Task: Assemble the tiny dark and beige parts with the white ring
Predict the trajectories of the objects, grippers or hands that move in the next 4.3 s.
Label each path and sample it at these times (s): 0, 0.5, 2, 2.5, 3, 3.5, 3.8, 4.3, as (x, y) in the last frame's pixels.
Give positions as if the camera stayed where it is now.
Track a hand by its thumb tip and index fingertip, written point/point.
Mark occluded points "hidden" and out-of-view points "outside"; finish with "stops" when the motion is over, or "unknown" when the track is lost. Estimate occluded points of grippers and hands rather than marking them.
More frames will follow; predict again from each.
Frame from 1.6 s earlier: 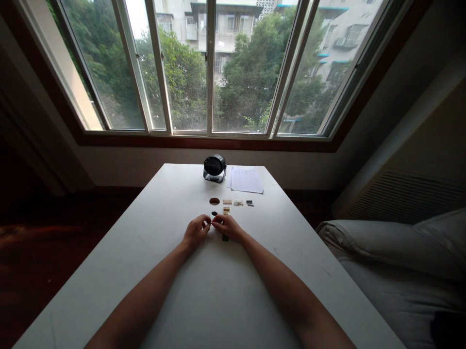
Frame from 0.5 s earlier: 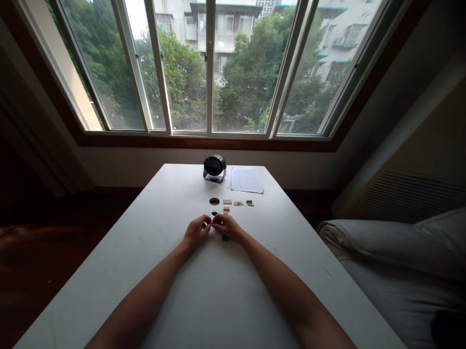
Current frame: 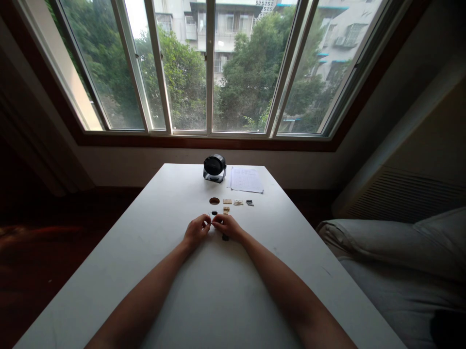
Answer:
dark square block: (226, 238) (226, 238) (226, 238) (223, 237) (220, 235) stops
tiny gray pin: (212, 223) (212, 223) (239, 209) hidden hidden hidden hidden hidden
tiny gray pin: hidden hidden (224, 233) hidden hidden hidden hidden (215, 230)
left hand: (209, 225)/(212, 224) (210, 226)/(212, 224) (215, 232)/(218, 229) (225, 247)/(234, 237) (224, 242)/(230, 239) (218, 236)/(222, 233) (218, 235)/(221, 231) (213, 233)/(219, 231)
right hand: (214, 224)/(214, 225) (214, 225)/(214, 224) (243, 210)/(241, 208) (239, 208)/(235, 207) (232, 211)/(229, 210) stops

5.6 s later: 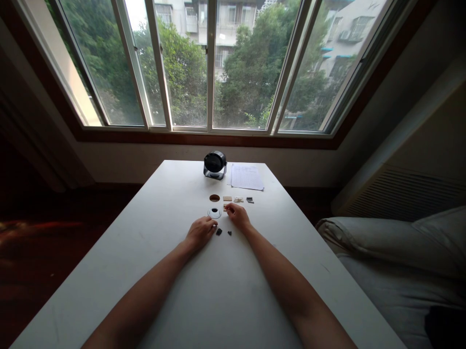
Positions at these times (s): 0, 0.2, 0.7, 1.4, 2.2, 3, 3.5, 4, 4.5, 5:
right hand: (229, 210)/(226, 209) (229, 211)/(226, 209) (229, 211)/(225, 209) (229, 210)/(225, 209) (228, 210)/(225, 210) (228, 211)/(225, 210) (228, 211)/(225, 210) (216, 218)/(217, 220) stops

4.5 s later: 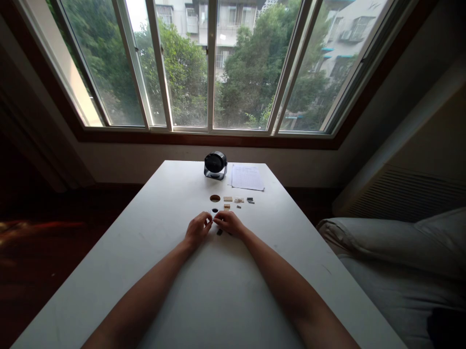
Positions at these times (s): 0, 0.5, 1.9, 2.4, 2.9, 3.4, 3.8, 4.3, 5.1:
tiny gray pin: (213, 219) (213, 218) (213, 218) (217, 215) (238, 206) (238, 205) hidden hidden hidden
left hand: (211, 223)/(212, 222) (211, 222)/(213, 221) (211, 223)/(213, 221) (212, 224)/(214, 221) (219, 233)/(223, 229) (220, 236)/(222, 231) (223, 237)/(230, 233) (227, 241)/(232, 239) (225, 237)/(227, 238)
right hand: (215, 220)/(215, 222) (214, 221)/(215, 222) (215, 221)/(215, 221) (219, 216)/(219, 216) (240, 206)/(241, 208) (241, 206)/(241, 206) (236, 207)/(235, 207) (234, 208)/(232, 208) (229, 210)/(228, 210)

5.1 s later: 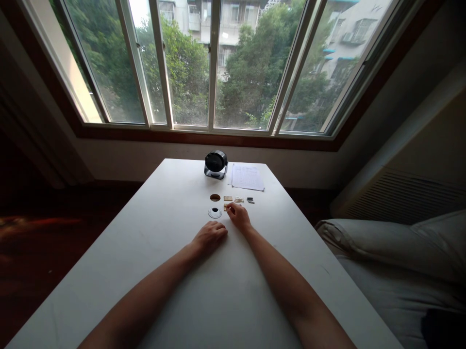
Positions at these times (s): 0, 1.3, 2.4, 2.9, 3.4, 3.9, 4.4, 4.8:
left hand: (224, 236)/(227, 237) (224, 236)/(223, 233) (235, 254)/(241, 245) (249, 284)/(260, 274) (243, 264)/(242, 264) (242, 267)/(246, 260) (244, 277)/(253, 275) (246, 274)/(246, 276)

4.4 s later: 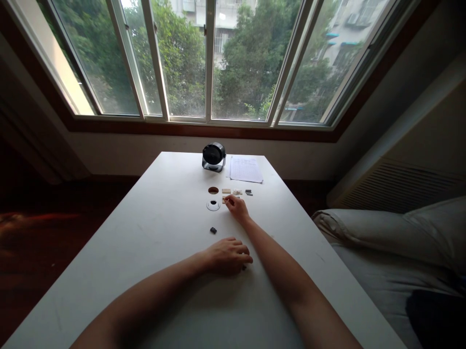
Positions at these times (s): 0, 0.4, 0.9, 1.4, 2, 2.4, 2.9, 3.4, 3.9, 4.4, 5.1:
small dark angular piece: (245, 268) hidden hidden hidden (212, 210) stops
left hand: (242, 266)/(251, 265) (244, 263)/(244, 266) (221, 226)/(223, 227) (212, 217)/(213, 216) (211, 213)/(214, 215) (213, 212)/(215, 210) (211, 210)/(210, 211) stops
right hand: (227, 201)/(225, 202) (227, 201)/(226, 201) (226, 201)/(225, 202) (225, 203)/(224, 203) (217, 210)/(215, 210) (214, 212)/(215, 215) (212, 213)/(211, 213) stops

